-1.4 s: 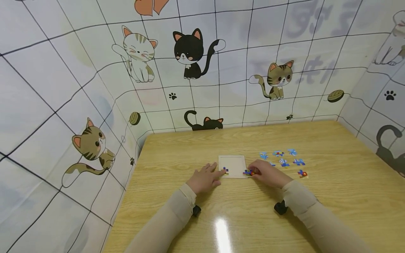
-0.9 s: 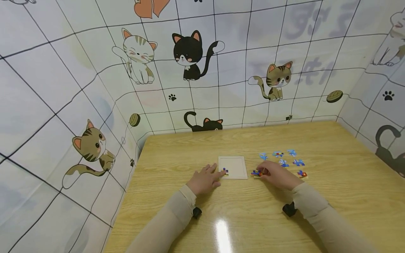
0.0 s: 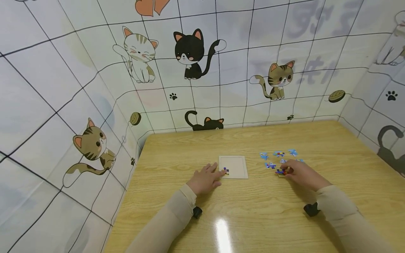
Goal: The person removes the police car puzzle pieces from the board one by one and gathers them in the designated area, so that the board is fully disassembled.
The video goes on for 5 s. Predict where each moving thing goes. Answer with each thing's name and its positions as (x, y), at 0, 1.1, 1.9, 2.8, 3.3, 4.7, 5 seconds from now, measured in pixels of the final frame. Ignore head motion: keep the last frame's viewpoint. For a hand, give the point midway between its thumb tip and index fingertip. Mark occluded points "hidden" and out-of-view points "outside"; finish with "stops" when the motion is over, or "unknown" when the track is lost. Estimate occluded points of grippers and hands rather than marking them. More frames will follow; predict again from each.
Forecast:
blue and red puzzle piece: (282, 172) (289, 174) hidden (290, 174) stops
right hand: (285, 173) (293, 175) (272, 169) (228, 175) (227, 174) (230, 169) (230, 171)

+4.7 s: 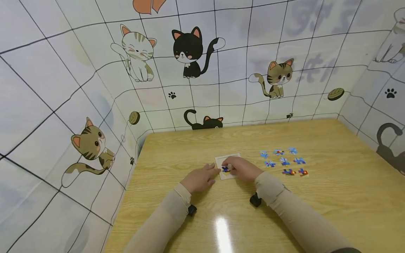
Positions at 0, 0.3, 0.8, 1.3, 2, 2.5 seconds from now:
dark blue corner puzzle piece: (225, 169) (227, 169) (235, 167) (252, 165) (271, 169) (275, 172)
right hand: (229, 167) (229, 170) (236, 167) (253, 165) (273, 168) (276, 172)

